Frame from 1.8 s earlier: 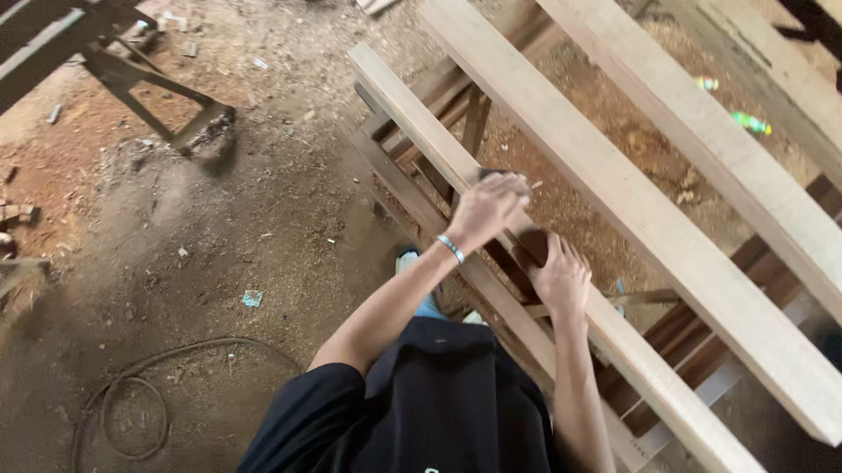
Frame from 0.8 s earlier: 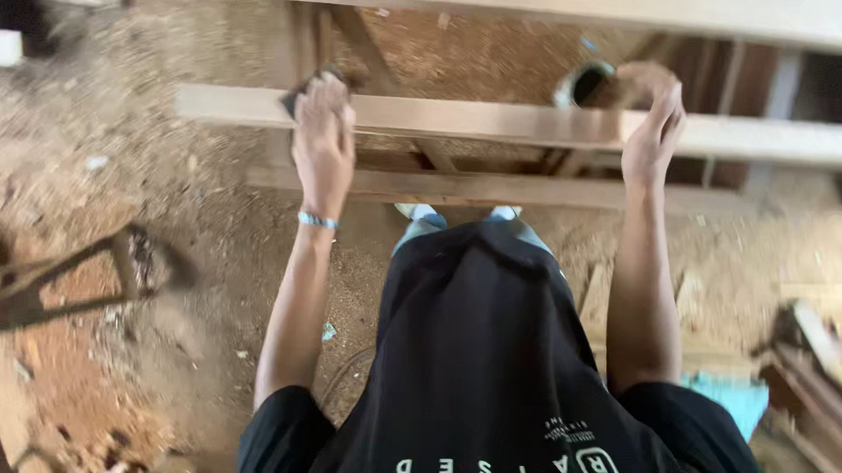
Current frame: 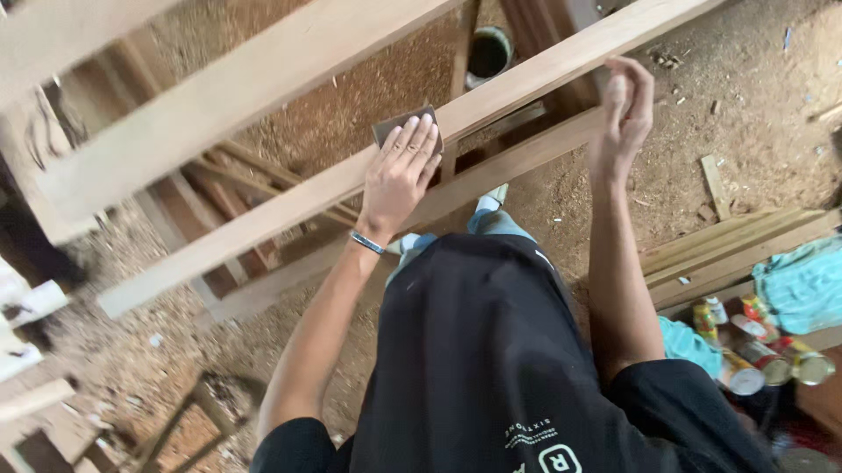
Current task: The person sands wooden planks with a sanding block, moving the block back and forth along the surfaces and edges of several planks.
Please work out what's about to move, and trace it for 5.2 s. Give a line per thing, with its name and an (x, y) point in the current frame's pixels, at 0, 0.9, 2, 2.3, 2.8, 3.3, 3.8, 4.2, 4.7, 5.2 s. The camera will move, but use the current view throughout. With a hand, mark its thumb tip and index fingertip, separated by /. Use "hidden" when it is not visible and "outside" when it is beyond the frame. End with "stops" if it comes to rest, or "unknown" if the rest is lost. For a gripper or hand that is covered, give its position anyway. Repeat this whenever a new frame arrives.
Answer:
dark sandpaper sanding block: (408, 134) (473, 117) (397, 175) (475, 134) (544, 83) (482, 126) (550, 75) (460, 141) (476, 134) (539, 157)
left hand: (437, 158)/(435, 127) (488, 151)/(500, 119) (424, 197)/(424, 171) (498, 161)/(500, 129) (575, 109)/(576, 78) (509, 157)/(512, 128) (587, 93)/(587, 66) (494, 163)/(491, 137) (507, 137)/(494, 115) (517, 159)/(513, 156)
right hand: (622, 77)/(618, 61) (609, 60)/(611, 49) (618, 71)/(604, 77) (589, 93)/(573, 98) (583, 92)/(552, 102) (600, 92)/(559, 104) (598, 92)/(560, 110) (603, 88)/(563, 94) (561, 108)/(562, 67) (539, 167)/(511, 132)

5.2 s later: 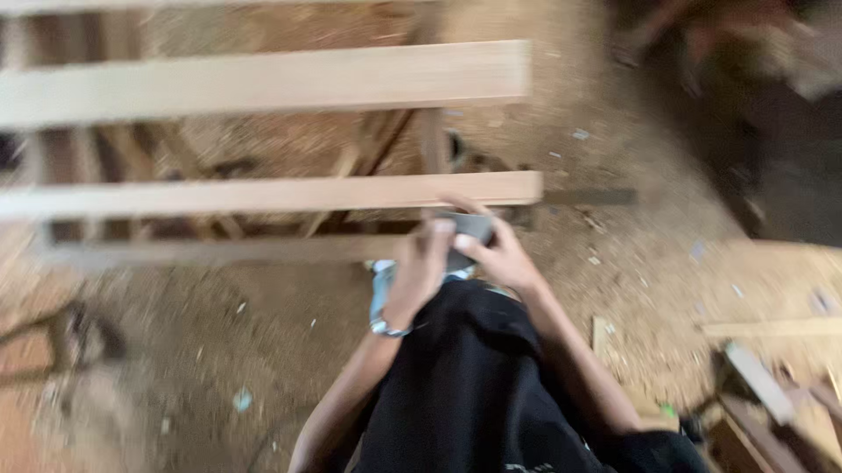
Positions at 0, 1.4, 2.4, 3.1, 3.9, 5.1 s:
dark sandpaper sanding block: (463, 236) (423, 199) (536, 230) (569, 225) (554, 226) (539, 222)
long pale wooden plank: (237, 197) (122, 187) (182, 204) (249, 230) (262, 236) (266, 235)
left hand: (443, 231)/(444, 227) (291, 172)/(274, 152) (306, 200)/(292, 190) (338, 263)/(311, 199) (285, 186)/(295, 212) (287, 195)/(290, 215)
right hand: (458, 245)/(450, 206) (417, 203)/(424, 173) (516, 219)/(538, 213) (554, 216)/(573, 201) (569, 214)/(561, 203) (531, 208)/(547, 211)

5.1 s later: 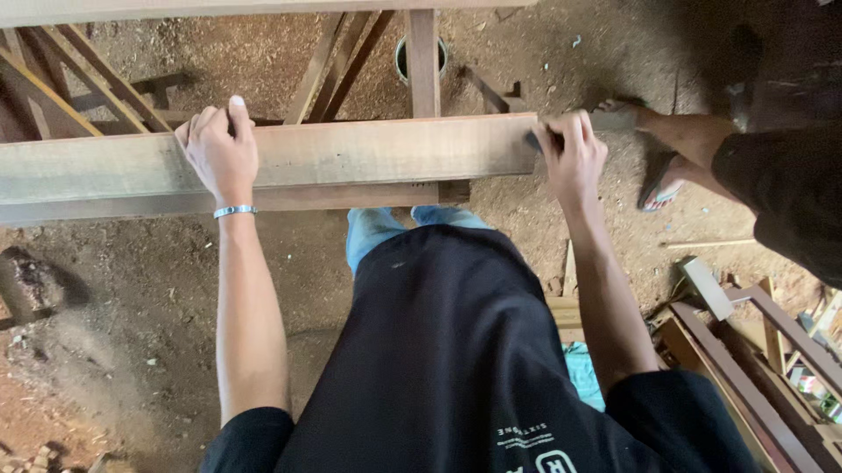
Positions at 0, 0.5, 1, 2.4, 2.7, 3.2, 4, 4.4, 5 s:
dark sandpaper sanding block: (545, 142) (544, 152) (607, 160) (528, 142) (517, 155) (491, 142) (490, 124) (516, 135) (502, 145)
left hand: (235, 99)/(242, 126) (233, 95)/(241, 126) (229, 94)/(245, 119) (227, 90)/(242, 115) (232, 91)/(244, 119) (243, 87)/(254, 114) (233, 91)/(248, 112) (254, 90)/(260, 121) (440, 118)/(460, 103)
right hand: (536, 125)/(555, 128) (533, 141)/(550, 144) (652, 138)/(617, 119) (527, 161)/(524, 124) (514, 179)/(509, 148) (475, 176)/(478, 157) (480, 143)/(481, 113) (508, 157)/(509, 125) (545, 139)/(512, 143)

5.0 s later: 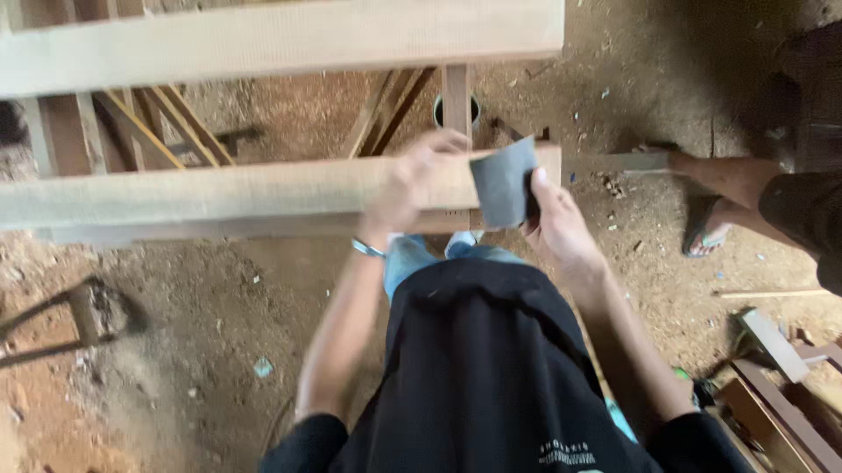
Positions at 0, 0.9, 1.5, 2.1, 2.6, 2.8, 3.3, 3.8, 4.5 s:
dark sandpaper sanding block: (505, 183) (460, 171) (217, 180) (278, 172) (317, 197) (379, 173) (314, 189) (297, 188) (221, 188)
left hand: (443, 158)/(462, 145) (477, 199)/(471, 171) (245, 169)/(236, 151) (304, 163)/(285, 148) (346, 193)/(323, 177) (411, 179)/(399, 163) (335, 185)/(324, 172) (320, 195)/(315, 176) (235, 202)/(240, 175)
right hand: (545, 177)/(515, 181) (511, 117)/(505, 106) (464, 102)/(462, 110) (494, 102)/(498, 112) (470, 113)/(484, 108) (460, 117)/(476, 114) (458, 116)/(471, 117) (448, 113)/(463, 115) (491, 97)/(507, 99)

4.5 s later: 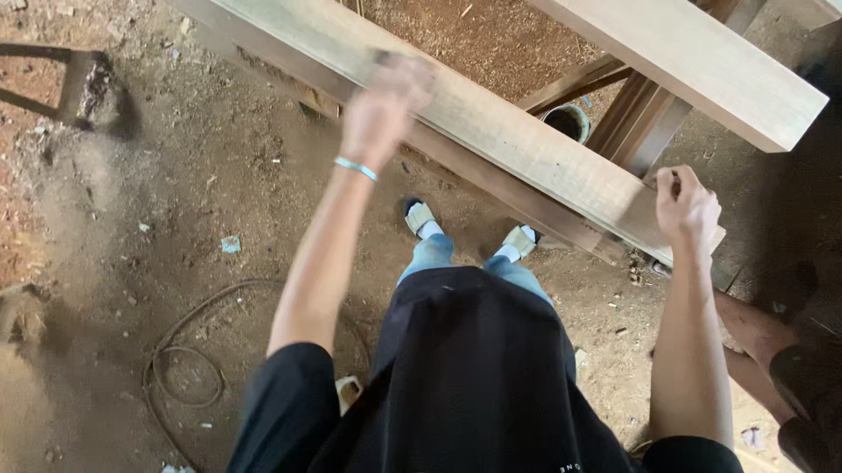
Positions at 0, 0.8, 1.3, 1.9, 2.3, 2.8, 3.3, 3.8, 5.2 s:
dark sandpaper sanding block: (397, 71) (327, 35) (436, 112) (448, 102) (466, 104) (437, 132) (437, 76) (312, 8) (327, 31)
left hand: (400, 94)/(424, 73) (354, 32)/(344, 10) (447, 136)/(458, 122) (470, 125)/(474, 107) (490, 123)/(491, 96) (443, 163)/(457, 136) (459, 102)/(464, 81) (350, 19)/outside (362, 46)/(360, 23)
right hand: (667, 172)/(667, 181) (671, 172)/(669, 177) (660, 172)/(659, 177) (657, 166)/(655, 173) (638, 184)/(641, 187) (638, 178)/(643, 169) (585, 138)/(576, 135) (572, 139)/(572, 147) (547, 133)/(550, 124)

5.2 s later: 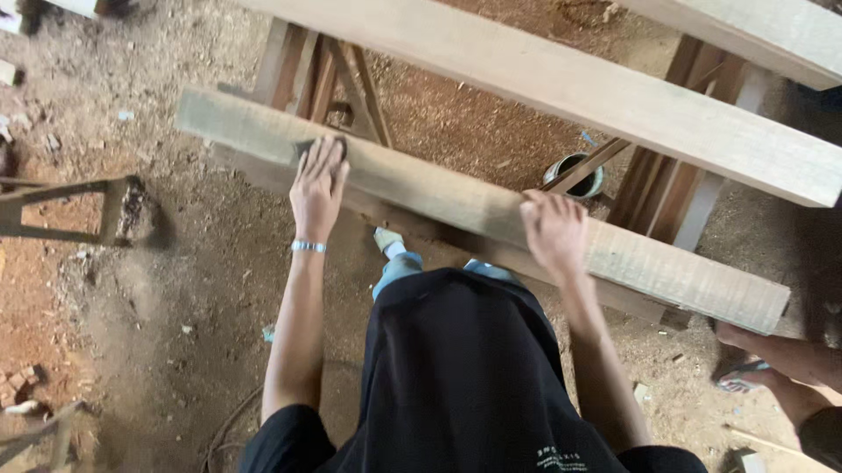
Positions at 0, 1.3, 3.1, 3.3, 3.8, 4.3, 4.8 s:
dark sandpaper sanding block: (320, 155) (360, 159) (355, 126) (356, 160) (423, 185) (419, 148) (305, 118)
left hand: (351, 162)/(346, 143) (383, 175)/(382, 152) (341, 127)/(343, 121) (364, 173)/(364, 150) (437, 196)/(445, 183) (431, 155)/(435, 144) (325, 107)/(321, 94)
right hand: (526, 202)/(528, 192) (602, 176)/(594, 180) (601, 172)/(599, 177) (599, 172)/(600, 176) (598, 186)/(595, 188) stops

